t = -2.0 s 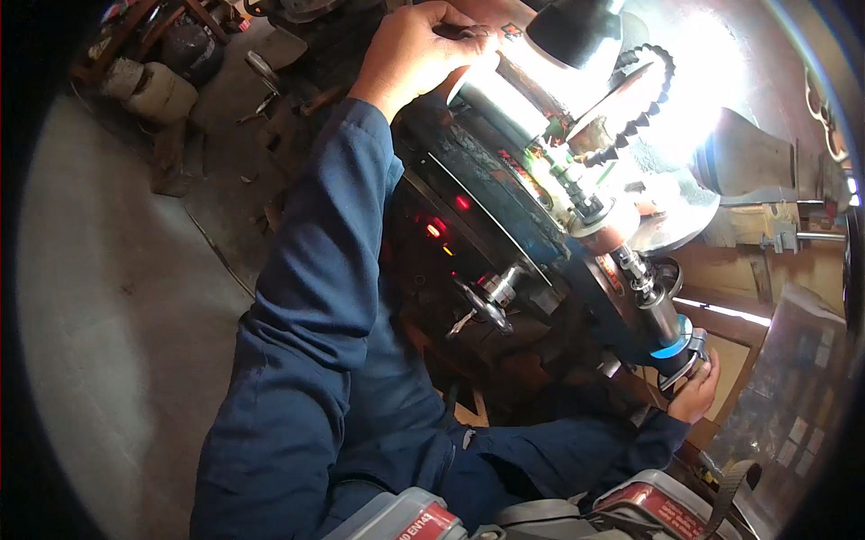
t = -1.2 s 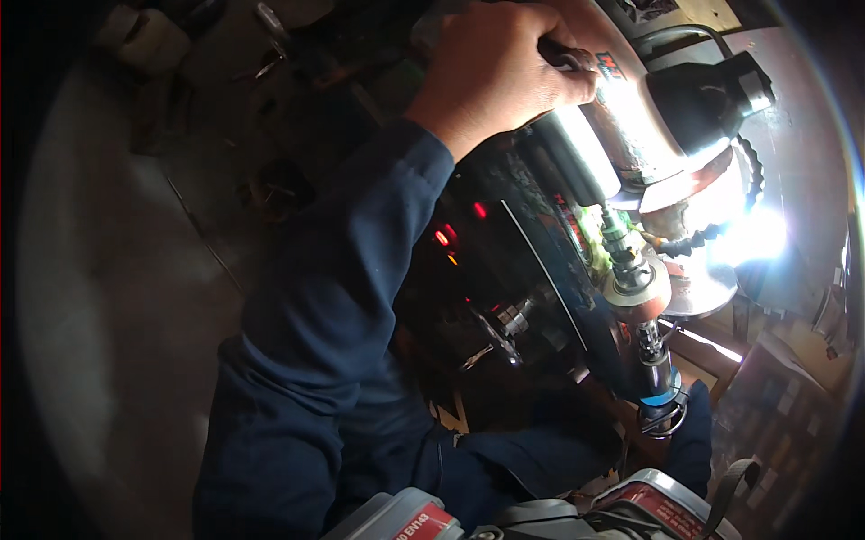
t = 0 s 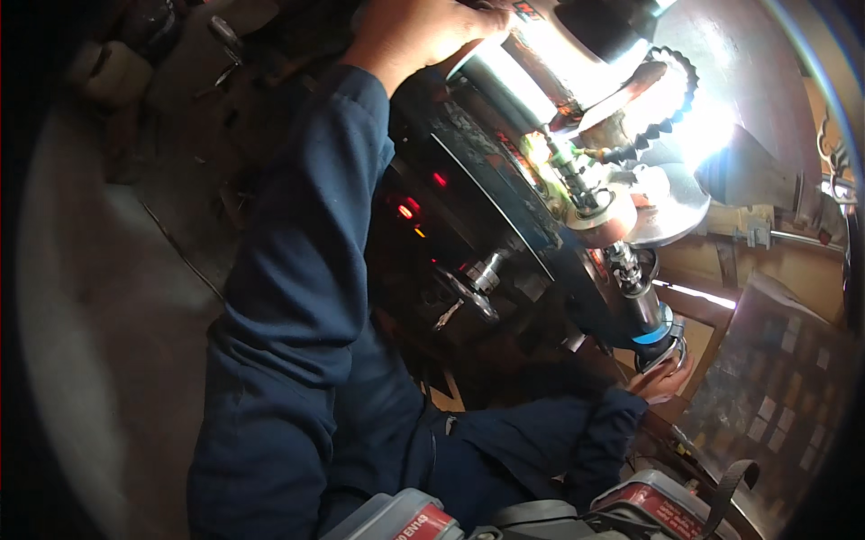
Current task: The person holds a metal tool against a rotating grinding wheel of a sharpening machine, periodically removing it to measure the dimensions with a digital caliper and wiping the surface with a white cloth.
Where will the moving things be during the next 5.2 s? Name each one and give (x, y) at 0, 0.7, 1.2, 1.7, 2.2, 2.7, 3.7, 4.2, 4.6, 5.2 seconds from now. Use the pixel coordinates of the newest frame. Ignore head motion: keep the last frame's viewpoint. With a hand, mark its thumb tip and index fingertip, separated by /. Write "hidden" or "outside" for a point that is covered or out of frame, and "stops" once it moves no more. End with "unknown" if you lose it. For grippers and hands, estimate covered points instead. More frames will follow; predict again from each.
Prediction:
steel camshaft with orange collar: (603, 219) (568, 198) (574, 198) (586, 209) (597, 228) (617, 238) (591, 220) (571, 212) (550, 203) (532, 193)
left hand: (504, 14)/(477, 3) (496, 10)/(475, 6) (489, 7)/(467, 3) (502, 7)/(473, 2) (499, 8)/(471, 3) (509, 10)/outside (502, 10)/(476, 4) (494, 9)/(477, 2) (486, 10)/outside (465, 5)/outside
right hand: (680, 358)/(690, 353) (633, 353)/(643, 347) (632, 351)/(646, 348) (686, 351)/(692, 338) (670, 325)/(659, 332) (612, 309)/(606, 315) (672, 369)/(685, 369) (620, 355)/(637, 353) (639, 359)/(656, 362) (680, 342)/(684, 333)

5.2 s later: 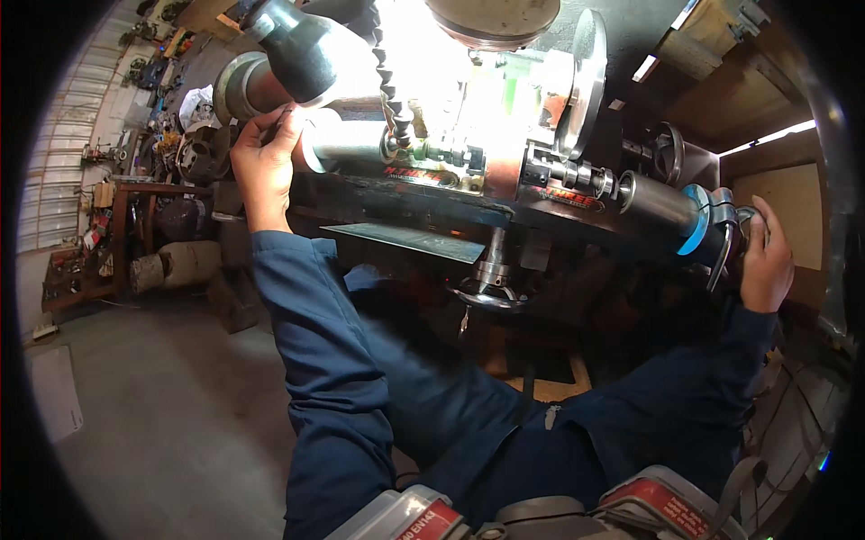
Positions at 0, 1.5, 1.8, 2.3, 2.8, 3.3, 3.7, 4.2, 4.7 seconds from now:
chrome spindle handwheel: (747, 243) (734, 247) (739, 252) (743, 245) (748, 246) (747, 249) (744, 240) (742, 254) (750, 264)
steel camshaft with orange collar: (504, 165) (476, 165) (479, 165) (480, 166) (480, 165) (483, 164) (480, 165) (476, 168) (484, 175)
left hand: (294, 114)/(288, 111) (280, 122)/(270, 120) (284, 120)/(275, 117) stops
right hand: (761, 215)/(761, 199) (748, 196)/(739, 192) (732, 188)/(727, 200) (761, 205)/(755, 191) (762, 258)/(765, 235) (736, 284)/(759, 273) (761, 224)/(758, 204) (744, 202)/(739, 198) (738, 218)/(742, 216)

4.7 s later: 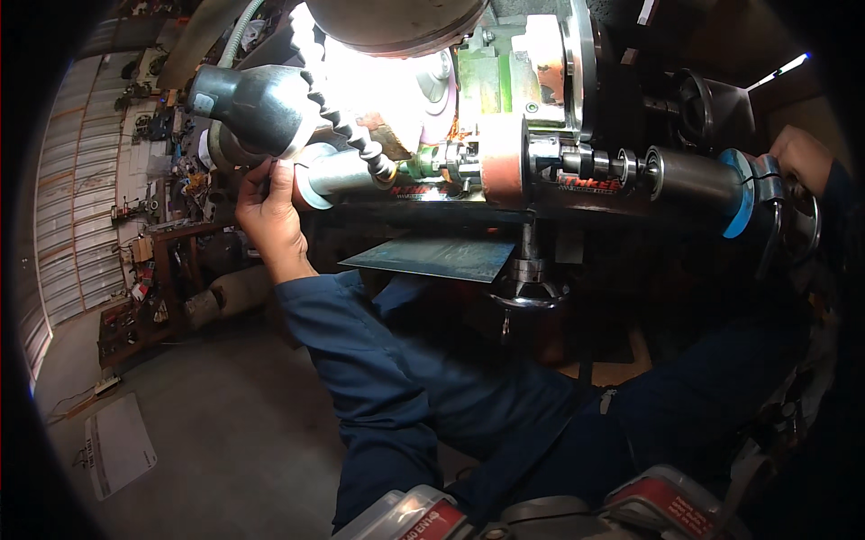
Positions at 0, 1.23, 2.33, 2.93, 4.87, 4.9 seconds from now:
chrome spindle handwheel: (799, 219) (789, 199) (791, 215) (795, 208) (794, 200) (793, 200)
right hand: (779, 166)/(783, 162) (802, 185)/(792, 157) (777, 163)/(777, 167) (806, 213)/(805, 174) (790, 240)/(796, 221) (787, 240)/(793, 222)

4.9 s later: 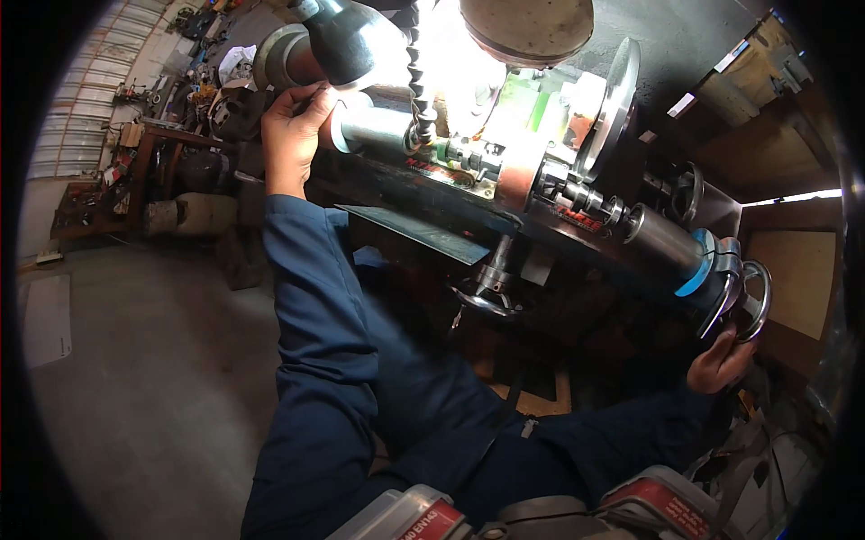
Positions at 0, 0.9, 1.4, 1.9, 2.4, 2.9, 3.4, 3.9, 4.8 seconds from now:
chrome spindle handwheel: (750, 300) (753, 295) (765, 288) (767, 299) (760, 297) (760, 297) (765, 303) (757, 299) (750, 305)
steel camshaft with orange collar: (520, 171) (552, 170) (617, 163) (632, 161) (622, 165) (625, 167) (626, 168) (609, 173) (534, 185)
right hand: (734, 330)/(744, 318) (763, 307)/(778, 291) (776, 248)/(790, 250) (783, 280)/(789, 271) (776, 308)/(787, 296) (774, 311)/(786, 301) (782, 286)/(787, 273) (775, 306)/(786, 296) (738, 342)/(763, 334)

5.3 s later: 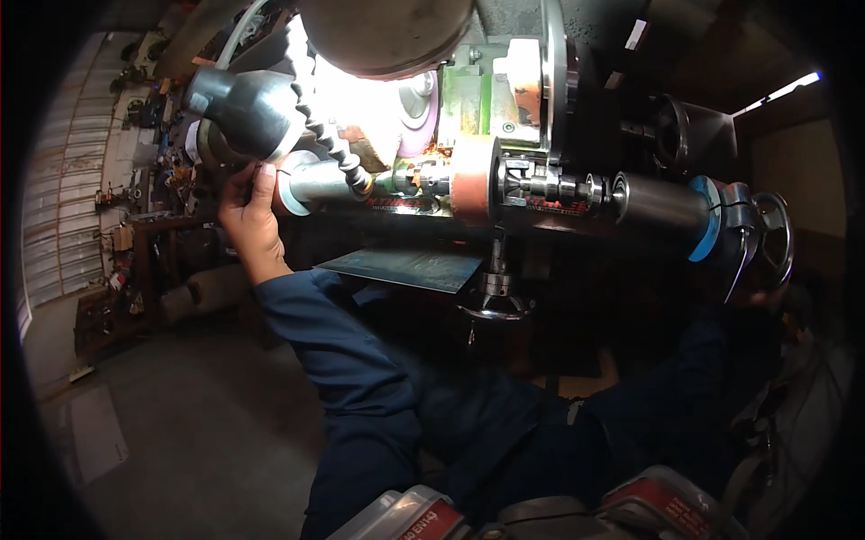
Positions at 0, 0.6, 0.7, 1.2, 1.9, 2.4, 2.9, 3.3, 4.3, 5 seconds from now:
chrome spindle handwheel: (770, 240) (771, 232) (771, 229) (768, 234) (770, 233) (771, 240) (766, 231) (767, 228) (781, 225) (779, 214)
steel camshaft with orange collar: (477, 180) (481, 176) (479, 178) (472, 181) (474, 179) (468, 183) (473, 181) (473, 180) (547, 152) (527, 157)
left hand: (267, 168)/(260, 162) (262, 172)/(256, 167) (262, 172)/(259, 167) (262, 174)/(253, 160) (258, 173)/(252, 162) (260, 170)/(253, 171) (262, 172)/(254, 157) (265, 167)/(258, 163) (280, 150)/(274, 150) (278, 148)/(273, 147)
right hand: (762, 289)/(790, 278) (792, 235)/(800, 212) (786, 231)/(790, 209) (782, 265)/(795, 246) (763, 280)/(788, 283) (779, 257)/(780, 257) (781, 236)/(781, 223) (777, 200)/(775, 187) (750, 190)/(757, 191) (782, 170)/(786, 167)

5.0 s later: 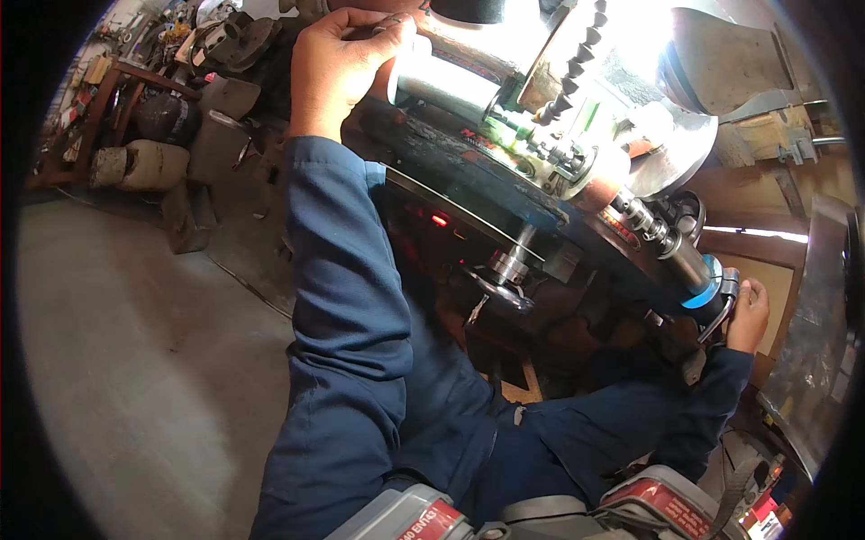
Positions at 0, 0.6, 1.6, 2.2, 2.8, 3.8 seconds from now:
chrome spindle handwheel: (734, 308) (730, 315) (711, 292) (735, 358) stops
steel camshaft with orange collar: (600, 180) (601, 182) (542, 160) (583, 198) stops
left hand: (404, 25)/(387, 22) (400, 22)/(384, 29) (339, 19)/(337, 12) (307, 10)/(312, 11) (325, 21)/(331, 14) (352, 29)/(356, 21)
right hand: (747, 281)/(749, 281) (745, 323)/(745, 316) (684, 306)/(703, 307) (745, 363)/(759, 352) (588, 488)/(592, 490) (694, 500)/(685, 504)

